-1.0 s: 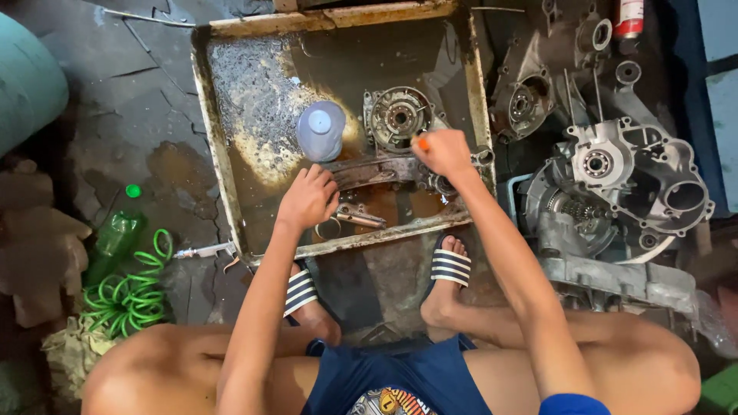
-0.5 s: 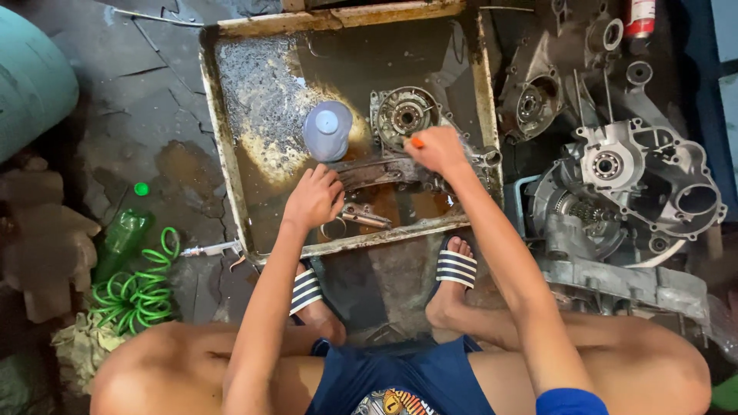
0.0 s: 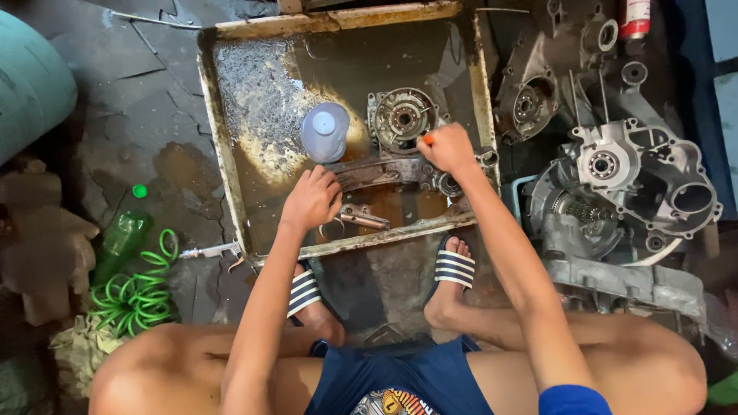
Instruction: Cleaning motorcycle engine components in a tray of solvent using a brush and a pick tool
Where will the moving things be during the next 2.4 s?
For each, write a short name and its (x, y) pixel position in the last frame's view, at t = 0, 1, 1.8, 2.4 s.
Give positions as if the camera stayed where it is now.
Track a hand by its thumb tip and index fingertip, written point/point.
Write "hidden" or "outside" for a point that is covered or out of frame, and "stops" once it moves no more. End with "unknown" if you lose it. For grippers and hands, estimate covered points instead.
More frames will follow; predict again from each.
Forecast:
orange-handled brush: (428, 139) (426, 135) (388, 196) (405, 206)
right hand: (416, 144)/(432, 150) (419, 137)/(434, 143) (384, 199)/(389, 206) (401, 203)/(400, 212)

